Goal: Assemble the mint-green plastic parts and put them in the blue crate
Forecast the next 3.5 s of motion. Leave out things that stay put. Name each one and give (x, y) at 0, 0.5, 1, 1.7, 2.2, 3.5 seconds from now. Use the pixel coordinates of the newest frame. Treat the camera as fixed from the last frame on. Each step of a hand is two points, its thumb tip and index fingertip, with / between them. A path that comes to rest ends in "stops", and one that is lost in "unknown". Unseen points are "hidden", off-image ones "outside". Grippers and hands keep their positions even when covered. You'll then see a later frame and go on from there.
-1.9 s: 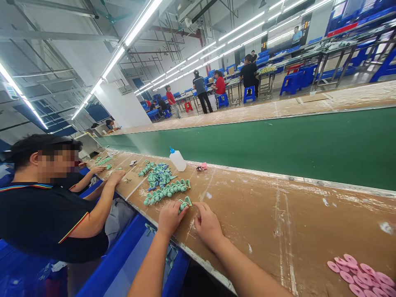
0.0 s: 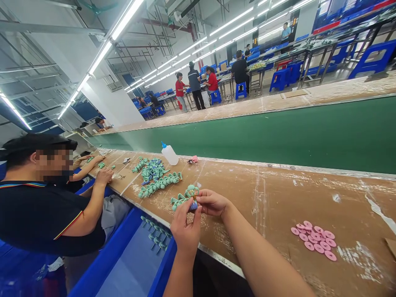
mint-green plastic figure: (193, 200) (192, 198) (194, 202) (191, 202) (194, 205) (184, 214)
left hand: (197, 209)/(192, 200) (194, 210)/(188, 202) (197, 218)/(191, 210) (191, 212)/(182, 206) (187, 205)/(182, 202) (180, 220)/(177, 213)
right hand: (196, 199)/(192, 202) (197, 199)/(195, 204) (199, 200)/(192, 204) (198, 202)/(194, 208) (198, 208)/(193, 215) (190, 209)/(190, 213)

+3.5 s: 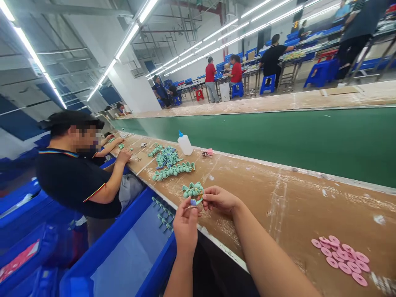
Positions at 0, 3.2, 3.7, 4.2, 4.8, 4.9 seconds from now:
mint-green plastic figure: (196, 201) hidden hidden (156, 218) stops
right hand: (202, 197)/(201, 202) (188, 206)/(191, 207) stops

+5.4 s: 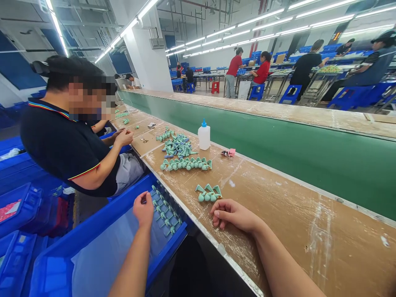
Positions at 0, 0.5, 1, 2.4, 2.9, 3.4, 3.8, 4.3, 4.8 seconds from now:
mint-green plastic figure: (200, 194) (201, 193) (212, 204) (150, 204) (151, 205) (150, 205) hidden hidden hidden
left hand: (149, 195)/(149, 194) (200, 200)/(202, 192) (214, 208)/(212, 196) (149, 203)/(146, 204) (150, 205)/(148, 204) (149, 206)/(146, 204) (147, 193)/(146, 192) (205, 199)/(210, 191) (215, 198)/(214, 192)
right hand: (213, 213)/(212, 216) (226, 193)/(227, 196) (214, 205)/(207, 190) (222, 191)/(224, 190) (222, 191)/(223, 191) (223, 190)/(223, 190) (225, 188)/(224, 189) (224, 196)/(218, 187) (220, 194)/(216, 189)

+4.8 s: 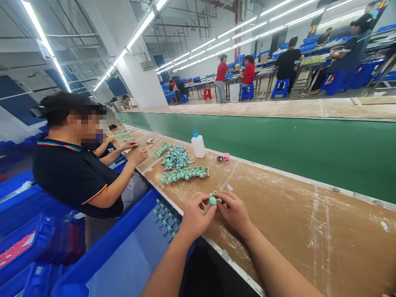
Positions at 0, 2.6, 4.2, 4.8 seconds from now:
mint-green plastic figure: (215, 200) (215, 200) (213, 196) (140, 231)
left hand: (213, 206)/(212, 200) (144, 216)/(145, 218) (205, 202)/(198, 194) (139, 235)/(139, 236)
right hand: (218, 201)/(213, 196) (221, 196)/(223, 197) (211, 208)/(211, 188) (212, 205)/(214, 194)

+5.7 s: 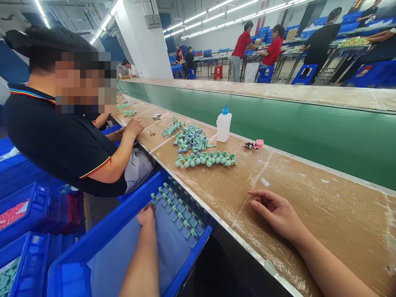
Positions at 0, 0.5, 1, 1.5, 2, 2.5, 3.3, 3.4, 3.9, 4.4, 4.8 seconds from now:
mint-green plastic figure: (179, 162) (179, 162) (178, 160) (232, 201) (249, 198) (205, 196) (157, 207) stops
right hand: (251, 203)/(248, 195) (252, 201)/(247, 195) (254, 199)/(246, 195) (246, 212)/(240, 198) (249, 207)/(248, 208) (246, 214)/(239, 199) (246, 209)/(243, 203) (246, 209)/(243, 203) (248, 208)/(244, 203) stops

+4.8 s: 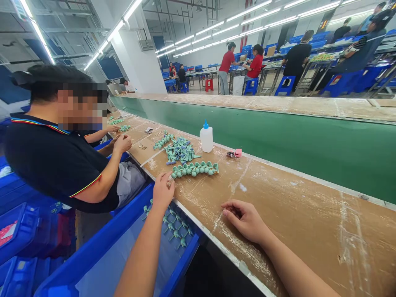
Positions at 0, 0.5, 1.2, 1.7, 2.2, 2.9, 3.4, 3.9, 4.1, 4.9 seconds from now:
mint-green plastic figure: (174, 173) (175, 189) (220, 210) (149, 222) (157, 223) (158, 223) (154, 225) hidden hidden hidden
mint-green plastic figure: (180, 172) (180, 172) (180, 172) (180, 172) (180, 172) (180, 172) (180, 172) (174, 170) (171, 177) (222, 210)
left hand: (171, 182)/(171, 174) (172, 186)/(170, 183) (217, 222)/(216, 218) (144, 230)/(145, 228) (149, 227)/(148, 230) (150, 230)/(149, 232) (136, 222)/(136, 223) (177, 173)/(176, 166) (175, 179)/(170, 173) (220, 228)/(214, 219)
right hand: (223, 211)/(222, 210) (223, 214)/(219, 205) (222, 216)/(219, 213) (222, 215)/(220, 209) (222, 214)/(221, 209) (222, 214)/(220, 209) (223, 212)/(221, 210) (224, 210)/(221, 208) (224, 211)/(220, 205) (224, 222)/(223, 217)

